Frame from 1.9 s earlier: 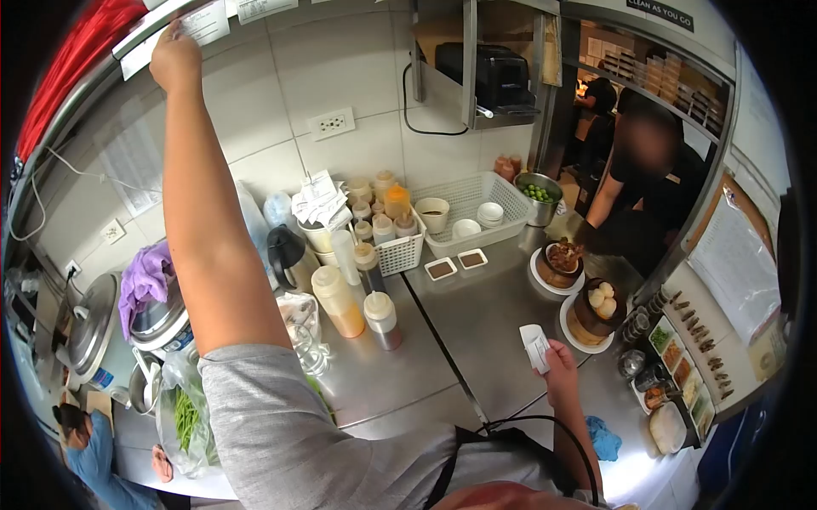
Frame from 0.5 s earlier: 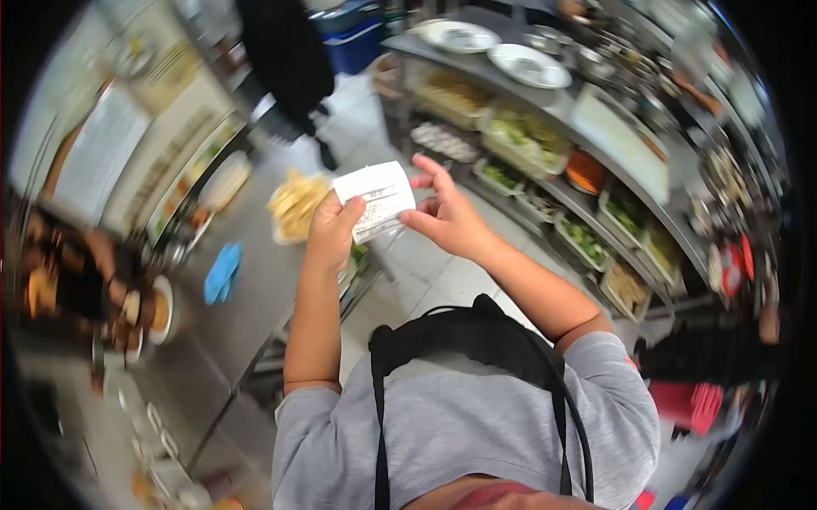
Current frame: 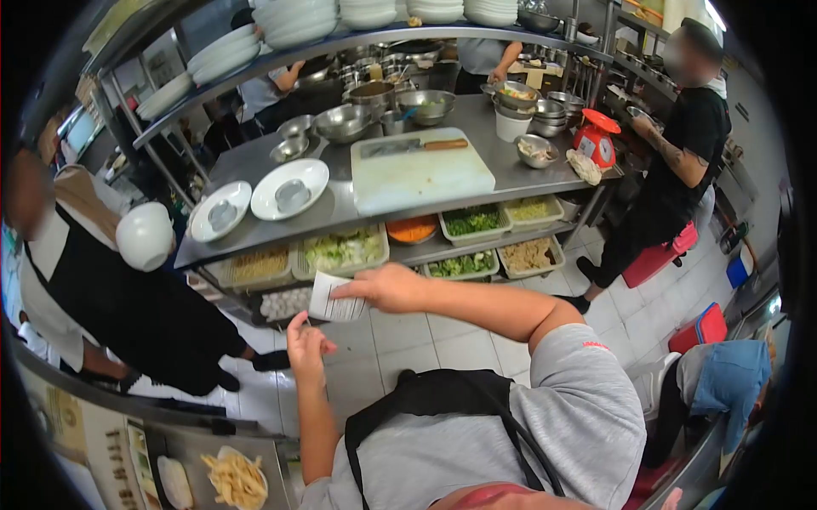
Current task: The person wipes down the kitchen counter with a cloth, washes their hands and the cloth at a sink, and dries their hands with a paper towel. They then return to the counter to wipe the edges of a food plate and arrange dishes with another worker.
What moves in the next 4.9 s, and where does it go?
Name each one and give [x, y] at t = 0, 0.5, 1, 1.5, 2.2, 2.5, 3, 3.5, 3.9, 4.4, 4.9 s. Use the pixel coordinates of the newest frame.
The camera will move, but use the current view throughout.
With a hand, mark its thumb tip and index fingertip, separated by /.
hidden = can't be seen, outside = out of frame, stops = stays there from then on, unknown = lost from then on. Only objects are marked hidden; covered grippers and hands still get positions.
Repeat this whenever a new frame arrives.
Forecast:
white paper order ticket: [336, 298] outside outside hidden hidden hidden hidden hidden hidden hidden hidden
white square plate of fried strips: [237, 479] [237, 479] [237, 479] [237, 479] [237, 479] [237, 479] [224, 488] outside outside outside outside
left hand: [317, 332]/[308, 316] [319, 261]/[312, 251] [319, 249]/[305, 248] [345, 287]/[343, 296] outside outside outside outside outside outside outside
right hand: [372, 300]/[338, 294] [515, 3]/outside outside [486, 40]/[466, 23] [421, 486]/[411, 488] [284, 482]/[282, 477] [242, 482]/[243, 482] [219, 505]/[225, 509] [223, 505]/[222, 506] outside outside

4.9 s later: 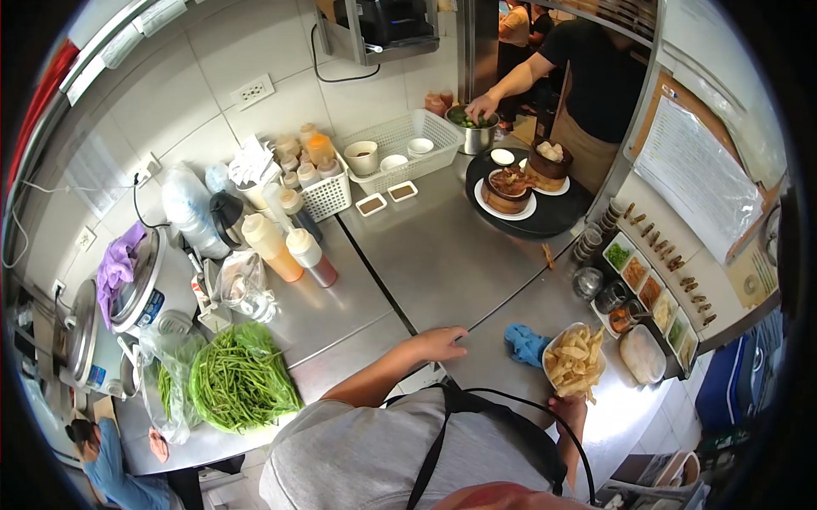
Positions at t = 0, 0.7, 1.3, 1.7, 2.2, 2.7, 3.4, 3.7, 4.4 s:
white square plate of fried strips: [574, 362] [587, 355] [583, 348] stops
blue cleaning cloth: [526, 344] [527, 346] [538, 266] [544, 298] [555, 289] [555, 289] [555, 289] [555, 289] [546, 311]
left hand: [465, 354]/[465, 334] [529, 363]/[546, 340] [534, 279]/[538, 267] [556, 313]/[561, 302] [604, 320]/[603, 317] [589, 314]/[586, 313] [589, 320]/[590, 322] [585, 321]/[589, 318] [574, 301]/[575, 294]
right hand: [569, 394]/[572, 386] [586, 381]/[587, 374] [578, 384]/[586, 373] [605, 380]/[610, 377] [592, 380]/[595, 380] [592, 377]/[594, 377] [590, 375]/[596, 372] [600, 372]/[603, 372] [596, 364]/[607, 354]

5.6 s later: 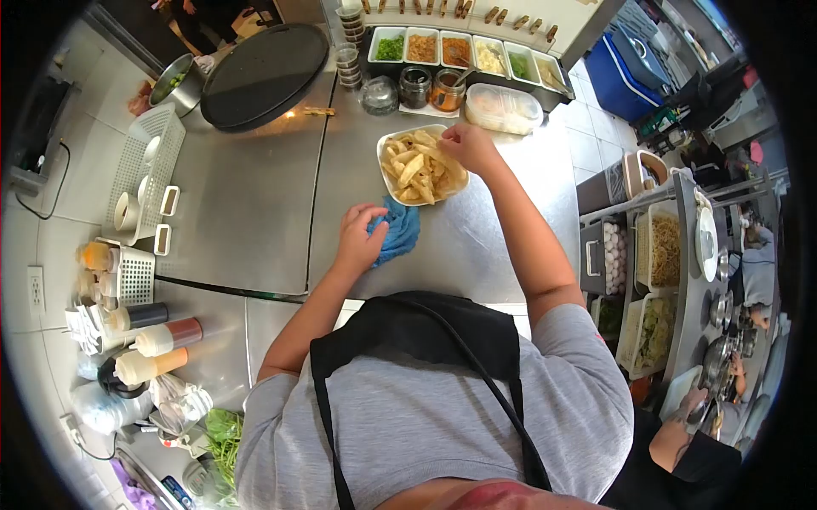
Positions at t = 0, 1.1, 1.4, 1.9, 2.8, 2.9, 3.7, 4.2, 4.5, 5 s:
white square plate of fried strips: [423, 166] [423, 165] [418, 166] [423, 165] [422, 190] [430, 212] [344, 204] stops
blue cleaning cloth: [396, 229] [392, 230] [394, 231] [391, 226] [483, 207] [469, 182] [448, 182] stops
wooden clothespin: [319, 111] [319, 111] [319, 111] [319, 111] [319, 111] [319, 111] [312, 110] [420, 41] [487, 13] [476, 10]
left hand: [384, 225]/[383, 213] [378, 219]/[376, 208] [379, 220]/[377, 206] [372, 199]/[362, 184] [395, 223]/[386, 193] [393, 243]/[387, 210] [320, 242]/[310, 216] stops
right hand: [445, 140]/[449, 140] [460, 149]/[464, 143] [443, 173]/[446, 167] [378, 275]/[369, 268] [489, 203]/[486, 187] [477, 180]/[465, 169] [314, 117]/[313, 112] [371, 33]/[368, 25] [489, 1]/outside [476, 2]/outside

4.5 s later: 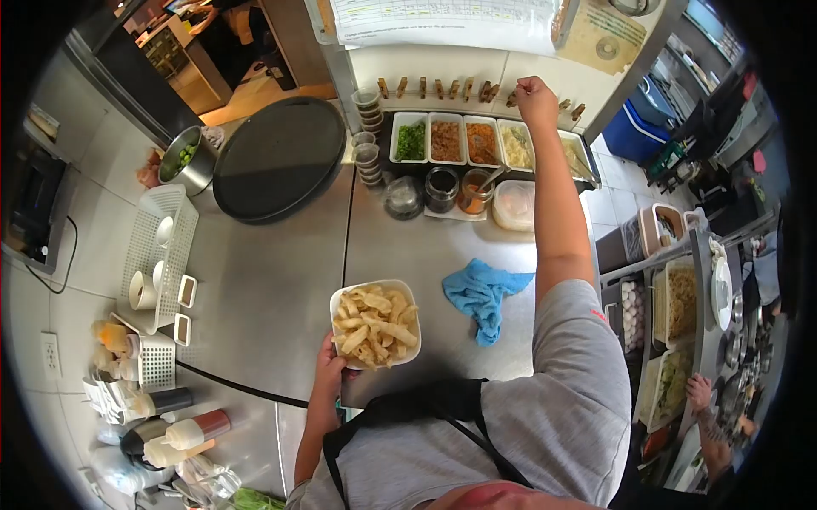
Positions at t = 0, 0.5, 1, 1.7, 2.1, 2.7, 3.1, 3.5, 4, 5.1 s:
white square plate of fried strips: [375, 324] [376, 325] [372, 325] [370, 317] [357, 274] stops
blue cleaning cloth: [483, 296] [483, 296] [483, 296] [483, 296] [483, 296] [331, 461] [263, 461] [218, 467] [219, 321] [164, 298]
wooden clothespin: hidden hidden [442, 83] [329, 268] [313, 234] stops
large squeeze bottle of orange sauce: [177, 448] [177, 448] [177, 448] [177, 448] [177, 448] [177, 448] [177, 448] [164, 452] [159, 448] [154, 443]
squeeze bottle of dark red sauce: [198, 430] [198, 430] [198, 430] [198, 430] [198, 430] [198, 430] [195, 431] [173, 428] [164, 425] [160, 422]
left hand: [345, 362]/[344, 328] [345, 361]/[342, 329] [343, 360]/[338, 327] [340, 339]/[339, 313] [326, 292]/[322, 278] [269, 439]/[259, 435] [219, 426]/[212, 459] [188, 418]/[187, 458] [189, 408]/[183, 435] [192, 405]/[179, 427]
right hand: [518, 86]/[520, 81] [502, 86]/[504, 78] [426, 82]/[428, 76] [331, 268]/[316, 250] [491, 271]/[492, 251] [382, 391]/[357, 375] [318, 399]/[296, 385] [295, 393]/[283, 384] [285, 255]/[292, 240] [208, 276]/[201, 271]

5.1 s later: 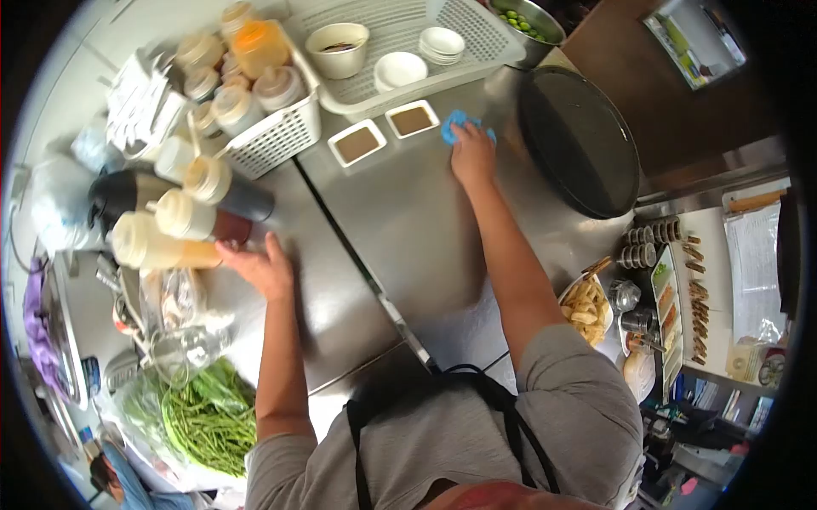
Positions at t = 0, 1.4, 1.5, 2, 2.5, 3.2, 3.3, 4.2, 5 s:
blue cleaning cloth: [465, 129] [560, 494] [564, 506] [610, 453] [641, 403] [577, 460] [593, 414] [485, 401] [483, 405]
clear drinking glass: [188, 351] [188, 351] [188, 351] [188, 351] [188, 351] [188, 351] [188, 351] [187, 343] outside
left hand: [270, 235]/[219, 242] [272, 233]/[211, 247] [280, 240]/[222, 252] [522, 355]/[521, 331] [532, 363]/[529, 339] [530, 361]/[526, 338] [527, 362]/[524, 339] [216, 347]/[183, 369] outside
right hand: [457, 142]/[453, 126] [552, 498]/[559, 493] [566, 495]/[575, 489] [595, 428]/[602, 421] [625, 366]/[636, 358] [555, 421]/[561, 410] [579, 390]/[591, 377] [493, 373]/[492, 364] [493, 376]/[493, 367]

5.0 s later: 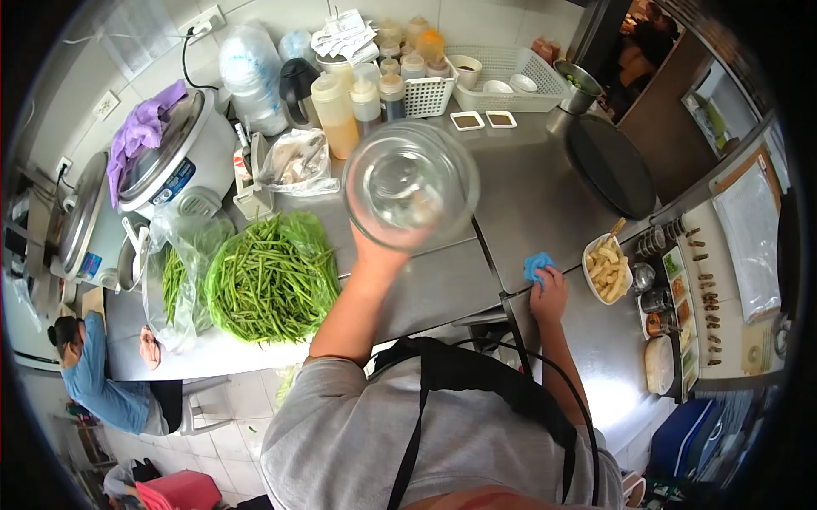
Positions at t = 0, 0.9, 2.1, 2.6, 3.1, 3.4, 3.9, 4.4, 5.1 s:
clear drinking glass: [410, 186] [628, 393] [698, 386] [718, 407] [722, 397] [730, 387] [735, 378] [733, 369] [661, 358]
left hand: [438, 208]/[361, 153] [626, 377]/[696, 375] unknown

